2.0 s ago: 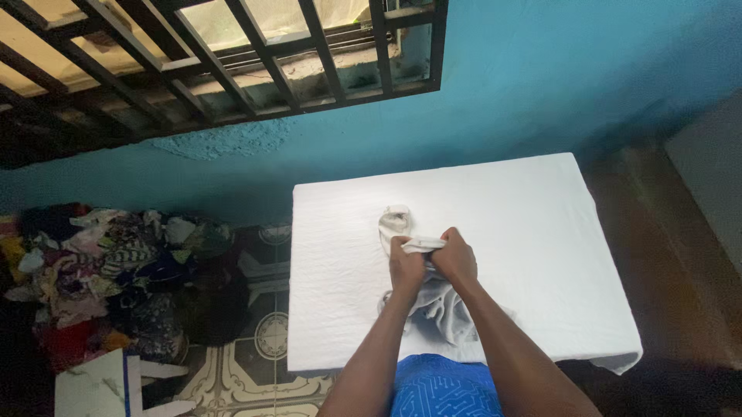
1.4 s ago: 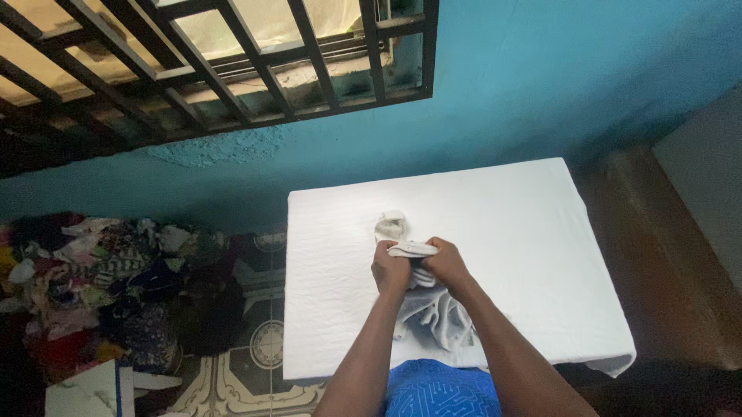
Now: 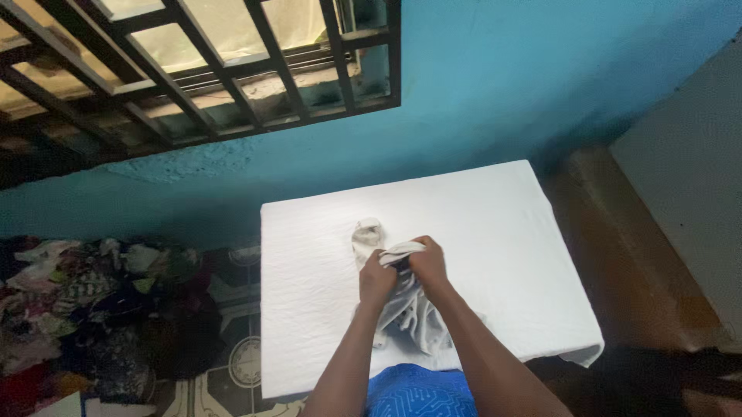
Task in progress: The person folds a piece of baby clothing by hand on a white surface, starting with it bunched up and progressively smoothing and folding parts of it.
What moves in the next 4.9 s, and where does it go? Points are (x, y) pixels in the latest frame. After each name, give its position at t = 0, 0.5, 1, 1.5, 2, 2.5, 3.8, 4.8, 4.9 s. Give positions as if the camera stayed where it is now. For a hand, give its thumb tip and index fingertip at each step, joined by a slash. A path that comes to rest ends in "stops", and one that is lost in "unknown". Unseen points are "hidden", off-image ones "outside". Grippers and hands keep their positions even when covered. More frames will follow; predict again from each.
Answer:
light grey footed baby onesie: (402, 292) (405, 295) (409, 283) (411, 278) (410, 277) (422, 269) (423, 302) (420, 300) (418, 298)
left hand: (389, 263)/(388, 251) (395, 257)/(397, 253) (393, 244)/(392, 232) (405, 253)/(402, 237) (382, 219)/(381, 232) (308, 223)/(316, 229) (339, 319)/(328, 320) (312, 329)/(300, 326) (316, 329)/(313, 327)
right hand: (411, 256)/(409, 246) (408, 255)/(409, 253) (412, 252)/(399, 241) (426, 238)/(411, 227) (418, 217)/(402, 230) (475, 209)/(461, 214) (462, 302)/(474, 301) (491, 298)/(502, 295) (454, 313)/(457, 308)

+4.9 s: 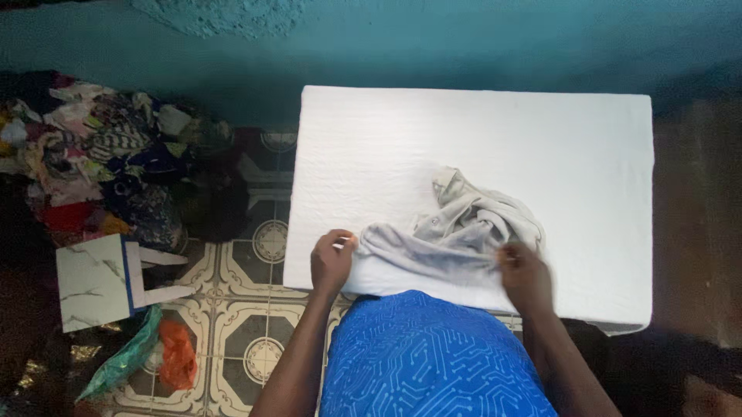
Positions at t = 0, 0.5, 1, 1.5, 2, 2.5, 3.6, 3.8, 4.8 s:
light grey footed baby onesie: (461, 232) (457, 228) (464, 230) (468, 227) (471, 227) (460, 222) (501, 229) (512, 232) (526, 158)
left hand: (349, 239)/(345, 235) (346, 235)/(341, 231) (367, 240)/(372, 231) (349, 203)/(347, 202) (352, 176)/(350, 174) (372, 162)/(368, 161) (378, 195)/(363, 176) (358, 183)/(356, 182) (322, 87)/(314, 77)
right hand: (499, 256)/(503, 251) (497, 266)/(499, 262) (513, 270)/(513, 266) (520, 262)/(536, 253) (529, 249)/(535, 248) (491, 252)/(488, 242) (616, 215)/(604, 226) (604, 225)/(597, 234) (643, 124)/(657, 110)

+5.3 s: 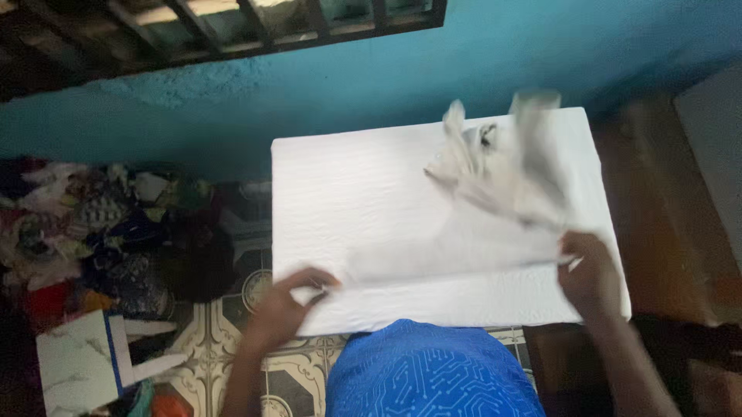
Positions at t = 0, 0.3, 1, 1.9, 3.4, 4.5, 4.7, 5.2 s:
light grey footed baby onesie: (489, 206) (488, 226) (492, 216) (446, 227) (407, 210) (418, 222) (420, 229) (430, 235)
left hand: (329, 297)/(335, 287) (347, 306)/(348, 302) (407, 277)/(404, 277) (441, 214)/(449, 216) (357, 210)/(410, 190) (296, 266)/(319, 250) (355, 267)/(345, 261) (395, 197)/(400, 191)
right hand: (565, 261)/(561, 244) (516, 289)/(524, 288) (464, 247)/(467, 234) (467, 257)/(500, 219) (425, 230)/(446, 177) (472, 212)/(476, 205) (450, 218)/(464, 208) (472, 216)/(476, 190)

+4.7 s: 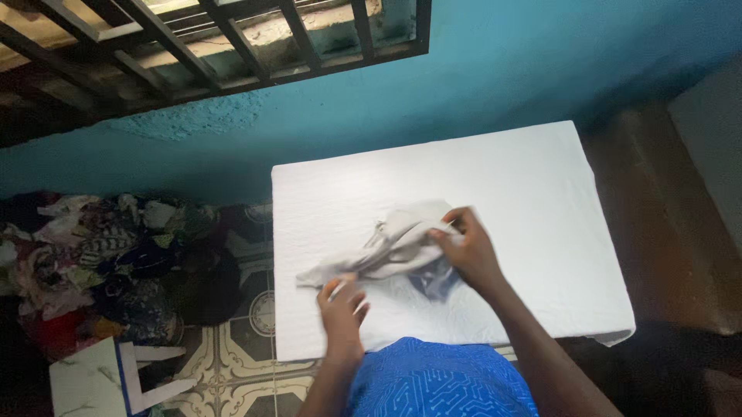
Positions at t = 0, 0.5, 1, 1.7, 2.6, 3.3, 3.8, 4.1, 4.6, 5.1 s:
light grey footed baby onesie: (406, 246) (415, 251) (453, 237) (453, 228) (444, 241) (448, 238) (451, 240) (448, 241) (451, 244) (439, 248)
left hand: (347, 285)/(337, 280) (380, 215)/(385, 209) (422, 241)/(427, 226) (421, 210)/(409, 206) (423, 244)/(419, 233) (438, 234)/(429, 228) (440, 234)/(427, 229) (410, 237)/(403, 231) (414, 243)/(410, 232) (403, 251)/(401, 240)
right hand: (434, 234)/(447, 223) (454, 231)/(455, 206) (446, 255)/(450, 219) (432, 212)/(438, 210) (448, 225)/(450, 212) (458, 223)/(465, 217) (460, 222)/(466, 214) (441, 238)/(438, 227) (443, 235)/(445, 223) (427, 243)/(430, 236)

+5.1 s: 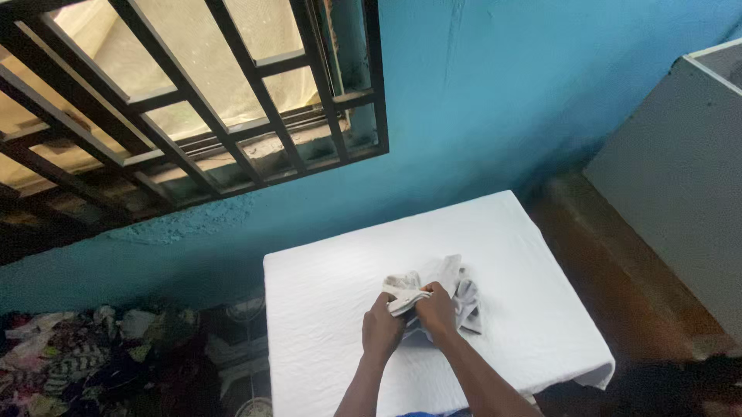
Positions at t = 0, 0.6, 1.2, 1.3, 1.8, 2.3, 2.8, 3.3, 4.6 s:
light grey footed baby onesie: (431, 301) (436, 302) (442, 301) (442, 301) (438, 298) (431, 296) (434, 290) (412, 292) (352, 238)
left hand: (399, 308)/(395, 298) (391, 300)/(385, 294) (393, 298)/(392, 295) (389, 297)/(387, 294) (414, 295)/(408, 282) (389, 281)/(392, 277) (403, 274)/(417, 267) (370, 260)/(397, 252) (272, 202)/(278, 211)
right hand: (420, 299)/(421, 293) (416, 304)/(417, 296) (417, 296)/(410, 289) (411, 303)/(409, 295) (431, 276)/(431, 271) (414, 280)/(406, 269) (425, 264)/(426, 258) (406, 272)/(401, 271) (528, 161)/(524, 162)

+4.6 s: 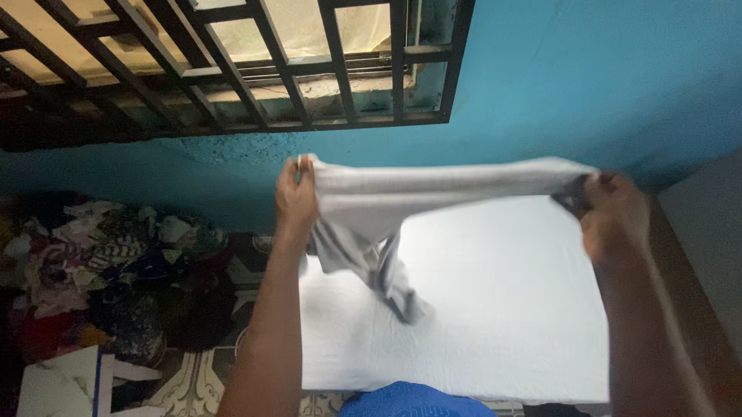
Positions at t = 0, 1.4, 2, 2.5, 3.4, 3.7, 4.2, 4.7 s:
light grey footed baby onesie: (377, 214) (383, 277) (382, 279) (430, 291) (438, 288) (436, 284) (439, 290) (438, 293)
left hand: (303, 158)/(308, 168) (346, 325)/(341, 334) (355, 315)/(347, 330) (358, 291)/(345, 291) (357, 352)/(349, 352) (373, 325)/(358, 312) (354, 355)/(346, 342) (367, 310)/(360, 311)
right hand: (594, 176)/(589, 176) (527, 334)/(527, 334) (517, 337)/(522, 341) (533, 344)/(534, 337) (444, 334)/(457, 325) (429, 337)/(433, 319) (450, 353)/(449, 346) (455, 334)/(469, 327)

